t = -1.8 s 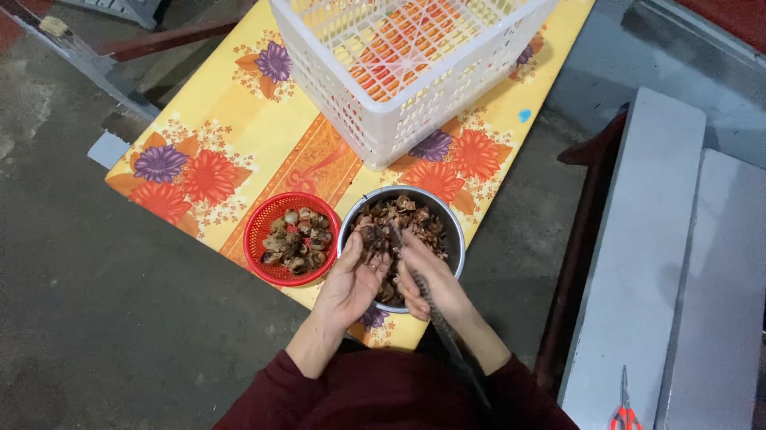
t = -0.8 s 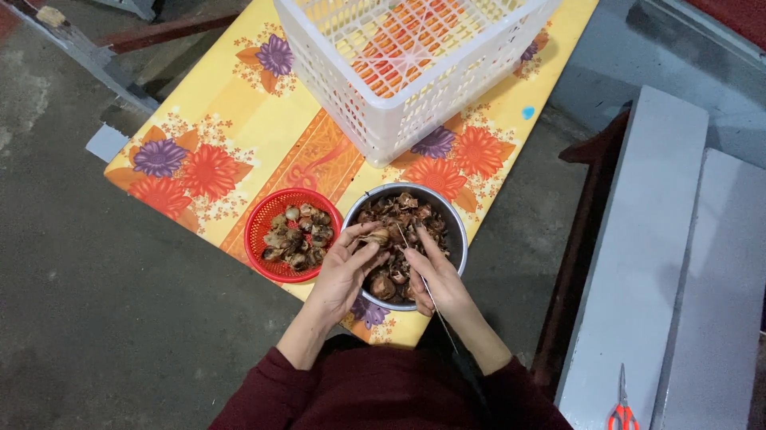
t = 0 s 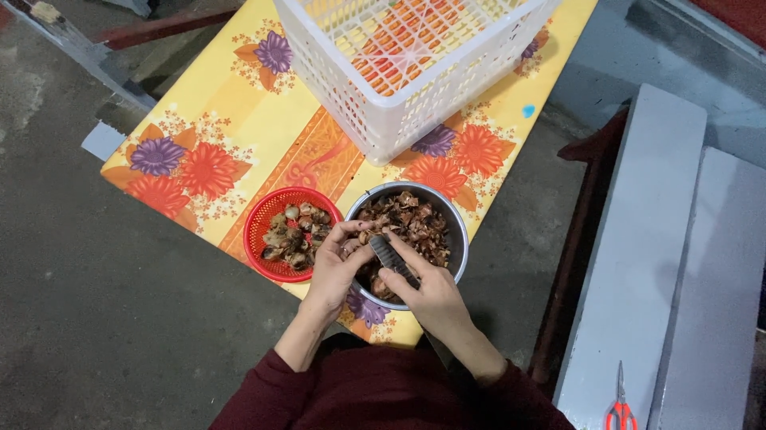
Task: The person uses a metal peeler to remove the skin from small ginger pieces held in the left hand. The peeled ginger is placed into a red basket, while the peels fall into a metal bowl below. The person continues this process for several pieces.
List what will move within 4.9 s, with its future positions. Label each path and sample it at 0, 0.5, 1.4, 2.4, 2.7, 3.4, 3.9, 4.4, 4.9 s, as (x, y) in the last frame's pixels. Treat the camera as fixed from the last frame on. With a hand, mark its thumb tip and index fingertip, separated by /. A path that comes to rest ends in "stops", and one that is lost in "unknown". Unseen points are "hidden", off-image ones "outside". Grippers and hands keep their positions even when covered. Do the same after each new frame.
long ridged metal peeling knife: (431, 325) (432, 319) (444, 315) (441, 319) (433, 323) (423, 315) (443, 312) (442, 316) (440, 328)
small brown ginger piece: (367, 240) (368, 237) (379, 227) (379, 230) (376, 226) (365, 221) (376, 226) (376, 227) (381, 237)
left hand: (378, 243)/(368, 219) (384, 241)/(367, 228) (376, 236)/(362, 227) (383, 242)/(363, 228) (376, 236)/(363, 203) (369, 235)/(365, 192) (371, 231)/(360, 201) (377, 233)/(366, 211) (377, 245)/(365, 224)
right hand: (384, 273)/(385, 232) (381, 261)/(387, 226) (421, 237)/(424, 285) (410, 252)/(395, 229) (394, 267)/(396, 228) (378, 264)/(383, 226) (419, 234)/(395, 259) (413, 245)/(384, 226) (417, 250)/(391, 256)

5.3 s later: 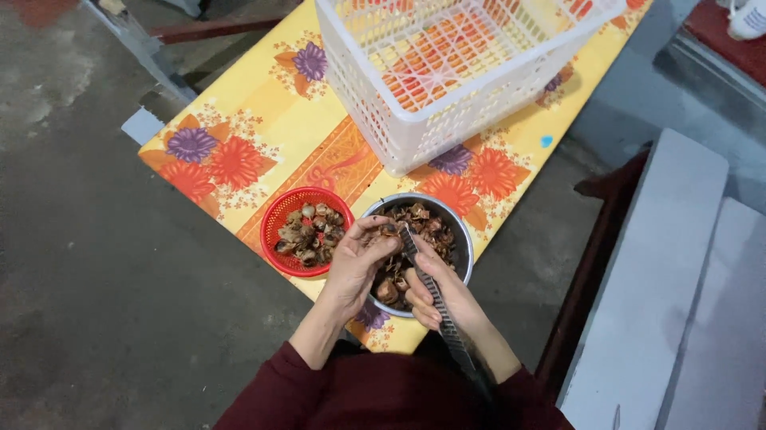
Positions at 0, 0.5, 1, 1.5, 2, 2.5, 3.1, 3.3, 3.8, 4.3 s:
long ridged metal peeling knife: (448, 326) (463, 321) (459, 311) (441, 301) (460, 309) (450, 301) (439, 308) (440, 307) (448, 301) (442, 309)
small brown ginger piece: (390, 235) (397, 241) (398, 234) (382, 234) (375, 236) (368, 240) stops
left hand: (395, 243)/(386, 220) (411, 247)/(393, 229) (412, 240)/(392, 229) (391, 238)/(383, 227) (388, 243)/(369, 226) (387, 247)/(370, 224) (391, 246)/(378, 223) (387, 250)/(378, 227) (389, 248)/(374, 226) (391, 245)/(370, 227)
right hand: (420, 257)/(403, 233) (426, 265)/(417, 243) (425, 247)/(412, 231) (401, 242)/(397, 227) (419, 248)/(437, 288) (409, 244)/(407, 227) (399, 259)/(398, 233) (396, 260)/(394, 230) (407, 244)/(403, 226) (400, 261)/(395, 230)

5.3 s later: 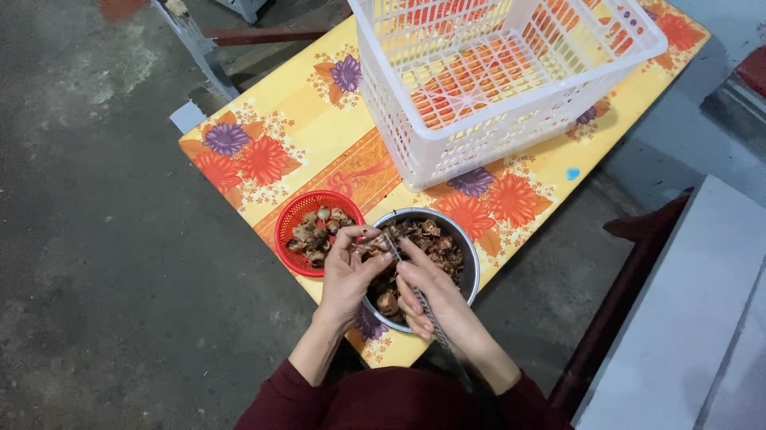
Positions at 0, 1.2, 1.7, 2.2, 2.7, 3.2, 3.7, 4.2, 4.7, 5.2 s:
long ridged metal peeling knife: (436, 326) (455, 325) (435, 326) (444, 329) (467, 328) (471, 330) (412, 325) (418, 323) (439, 331) (483, 338)
small brown ginger piece: (381, 245) (391, 241) (379, 241) (375, 238) (365, 235) (316, 241) (354, 231) (364, 239) (363, 242) (326, 225)
left hand: (390, 257)/(375, 234) (395, 252)/(374, 230) (389, 255)/(379, 227) (385, 252)/(385, 226) (353, 237)/(373, 235) (308, 241)/(331, 239) (343, 238)/(350, 231) (353, 238)/(369, 236) (355, 241)/(363, 238) (382, 292)/(374, 276)
right hand: (402, 265)/(395, 232) (423, 255)/(416, 245) (398, 268)/(401, 239) (407, 267)/(401, 246) (441, 249)/(429, 279) (443, 257)/(454, 300) (368, 279)/(384, 230) (376, 276)/(379, 238) (405, 258)/(380, 285) (469, 255)/(467, 301)

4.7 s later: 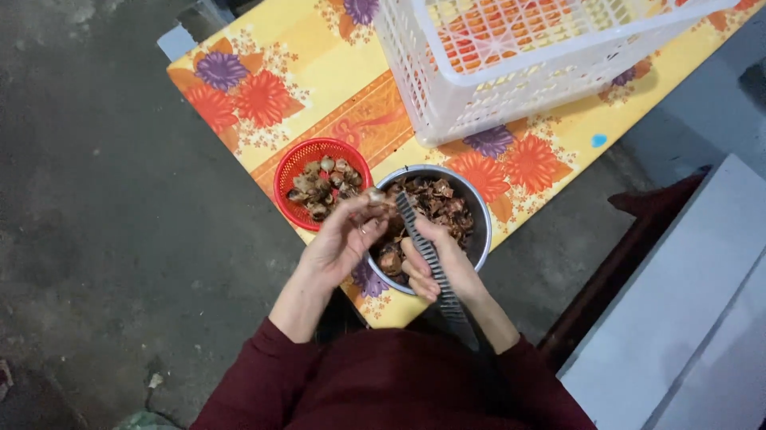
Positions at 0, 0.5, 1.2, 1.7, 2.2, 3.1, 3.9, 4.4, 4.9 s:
long ridged metal peeling knife: (449, 299) (492, 308) (479, 291) (443, 293) (446, 289) (471, 289) (459, 291) (472, 290) (459, 290)
small brown ginger piece: (377, 199) (337, 177) stops
round brown ginger piece: (390, 262) (391, 261) (405, 245) (401, 199) (397, 199) (407, 201) stops
left hand: (364, 197)/(372, 194) (388, 252)/(381, 235) (413, 257)/(404, 226) (406, 217)/(399, 184) (410, 210)/(391, 184) (397, 214)/(395, 185) (406, 216)/(400, 194) (406, 208)/(405, 196) (412, 212)/(402, 191)
right hand: (419, 219)/(390, 246) (485, 221)/(478, 269) (463, 227)/(452, 199) (418, 245)/(425, 198) (415, 239)/(420, 195) (449, 230)/(430, 185) (429, 238)/(433, 196) (444, 228)/(424, 192) (428, 232)/(431, 191)

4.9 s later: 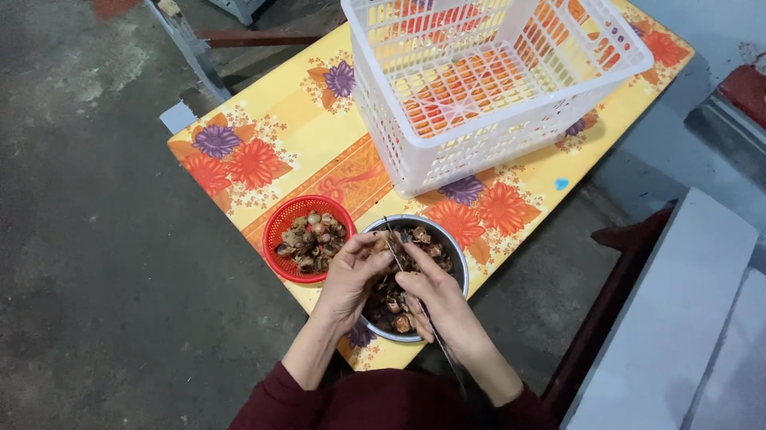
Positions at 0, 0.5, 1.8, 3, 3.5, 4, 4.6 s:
right hand: (399, 275)/(403, 238) (397, 277)/(402, 239) (405, 284)/(405, 238) (418, 272)/(415, 240) (412, 268)/(402, 243) (406, 278)/(401, 247) (406, 277)/(392, 251)

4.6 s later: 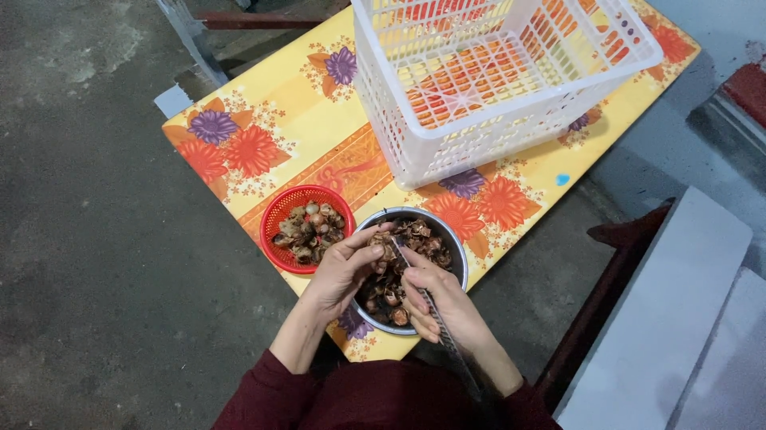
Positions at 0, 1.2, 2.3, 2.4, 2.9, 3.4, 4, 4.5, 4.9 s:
left hand: (384, 247)/(387, 223) (387, 246)/(381, 229) (384, 243)/(380, 231) (384, 245)/(376, 233) (372, 241)/(376, 222) (383, 248)/(371, 230) (375, 250)/(374, 232) (374, 246)/(375, 222) (377, 250)/(376, 230)
right hand: (408, 270)/(393, 244) (401, 275)/(399, 236) (389, 268)/(391, 244) (395, 267)/(395, 247) (408, 258)/(389, 240) (411, 262)/(393, 238) (418, 257)/(425, 286) (411, 257)/(398, 237) (395, 273)/(398, 239)

